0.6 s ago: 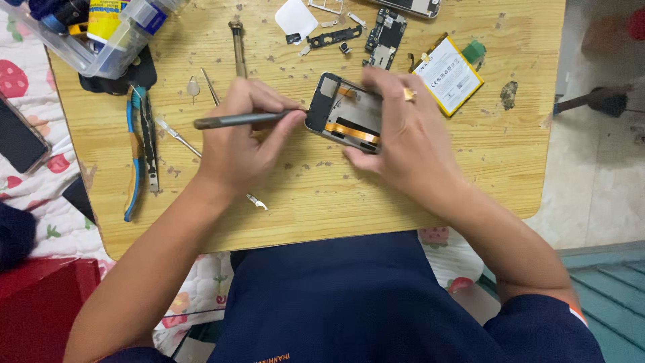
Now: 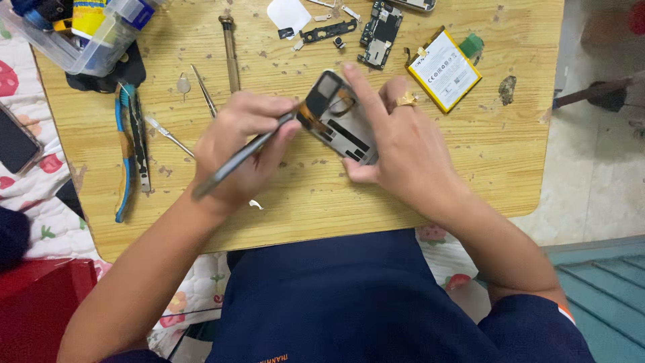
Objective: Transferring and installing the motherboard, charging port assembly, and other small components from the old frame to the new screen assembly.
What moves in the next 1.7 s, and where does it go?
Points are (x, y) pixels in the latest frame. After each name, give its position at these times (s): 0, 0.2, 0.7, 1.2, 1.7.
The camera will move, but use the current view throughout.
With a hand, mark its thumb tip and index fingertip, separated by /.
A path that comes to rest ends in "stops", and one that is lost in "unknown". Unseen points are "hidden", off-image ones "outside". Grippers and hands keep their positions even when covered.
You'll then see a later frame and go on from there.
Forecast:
gray metal craft knife: (247, 153) (263, 188) (288, 171) (279, 152) (277, 154)
left hand: (295, 132)/(277, 131) (303, 163)/(294, 140) (315, 150)/(295, 152) (321, 139)/(304, 140) (319, 135)/(306, 138)
right hand: (346, 168)/(350, 74) (348, 170)/(341, 105) (341, 164)/(336, 133) stops

